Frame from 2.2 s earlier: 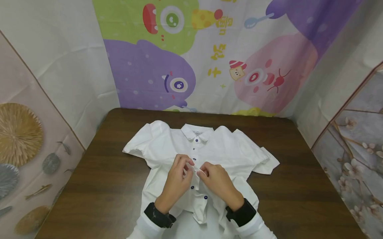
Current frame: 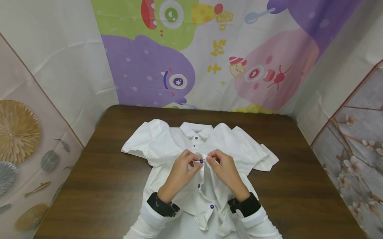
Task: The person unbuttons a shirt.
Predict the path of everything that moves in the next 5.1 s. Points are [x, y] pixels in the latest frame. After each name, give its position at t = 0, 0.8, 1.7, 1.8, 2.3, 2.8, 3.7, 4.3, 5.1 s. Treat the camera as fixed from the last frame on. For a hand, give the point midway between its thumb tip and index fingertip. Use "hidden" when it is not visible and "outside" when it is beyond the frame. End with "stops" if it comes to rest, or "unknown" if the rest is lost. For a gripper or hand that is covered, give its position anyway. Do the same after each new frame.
left hand: [199, 160] [190, 174] [192, 182] [192, 183] [190, 167] [197, 163] [198, 164] [197, 164] [192, 171]
right hand: [205, 156] [206, 174] [194, 168] [195, 168] [198, 164] [201, 161] [202, 164] [201, 163] [203, 168]

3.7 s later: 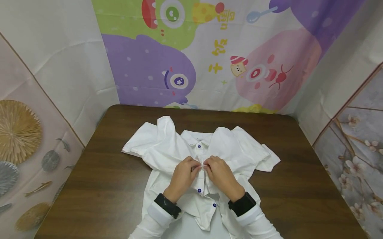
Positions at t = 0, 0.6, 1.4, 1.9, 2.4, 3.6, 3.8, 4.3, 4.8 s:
left hand: [199, 164] [198, 164] [193, 171] [192, 173] [192, 172] [198, 155] stops
right hand: [203, 164] [202, 163] [204, 168] [199, 167] [200, 161] [204, 155] [203, 154] [205, 153] [207, 153]

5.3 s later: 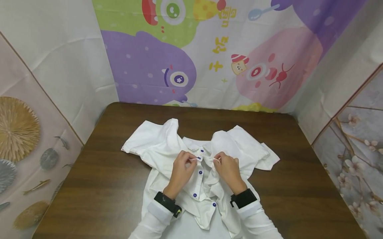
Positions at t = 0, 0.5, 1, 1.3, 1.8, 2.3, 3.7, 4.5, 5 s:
left hand: [194, 159] [194, 164] [193, 167] [192, 166] [192, 165] [192, 161] [202, 146] [201, 146] [199, 144]
right hand: [212, 157] [203, 155] [201, 158] [203, 156] [205, 152] [207, 147] [207, 146] [206, 145] [211, 144]

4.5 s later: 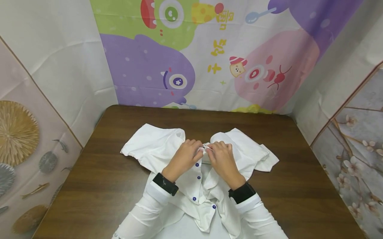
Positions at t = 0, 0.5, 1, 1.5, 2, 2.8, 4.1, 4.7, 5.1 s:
left hand: [200, 148] [198, 146] [196, 150] [194, 162] [191, 167] [189, 159] [178, 151] [180, 144] [178, 136]
right hand: [205, 147] [210, 146] [210, 151] [204, 164] [201, 172] [198, 157] [206, 149] [209, 144] [210, 140]

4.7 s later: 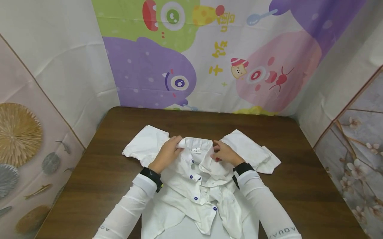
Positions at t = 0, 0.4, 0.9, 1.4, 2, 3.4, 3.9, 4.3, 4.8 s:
white short-sleeved shirt with blue buttons: [200, 183] [200, 179] [200, 173] [200, 170] [200, 169] [201, 172] [200, 171] [200, 166] [200, 166]
left hand: [181, 145] [179, 138] [176, 128] [177, 120] [183, 120] [171, 143] [174, 153] [169, 148] [169, 148]
right hand: [210, 146] [211, 142] [215, 129] [216, 121] [211, 123] [223, 148] [218, 159] [219, 154] [220, 151]

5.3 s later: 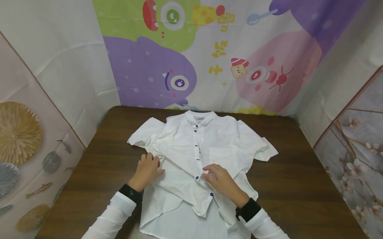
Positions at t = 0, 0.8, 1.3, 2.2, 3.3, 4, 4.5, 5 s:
left hand: [160, 167] [147, 171] [137, 170] [142, 175] [152, 169] [202, 159] stops
right hand: [200, 170] [199, 191] [193, 195] [180, 195] [196, 202] [226, 196] [202, 219] unknown

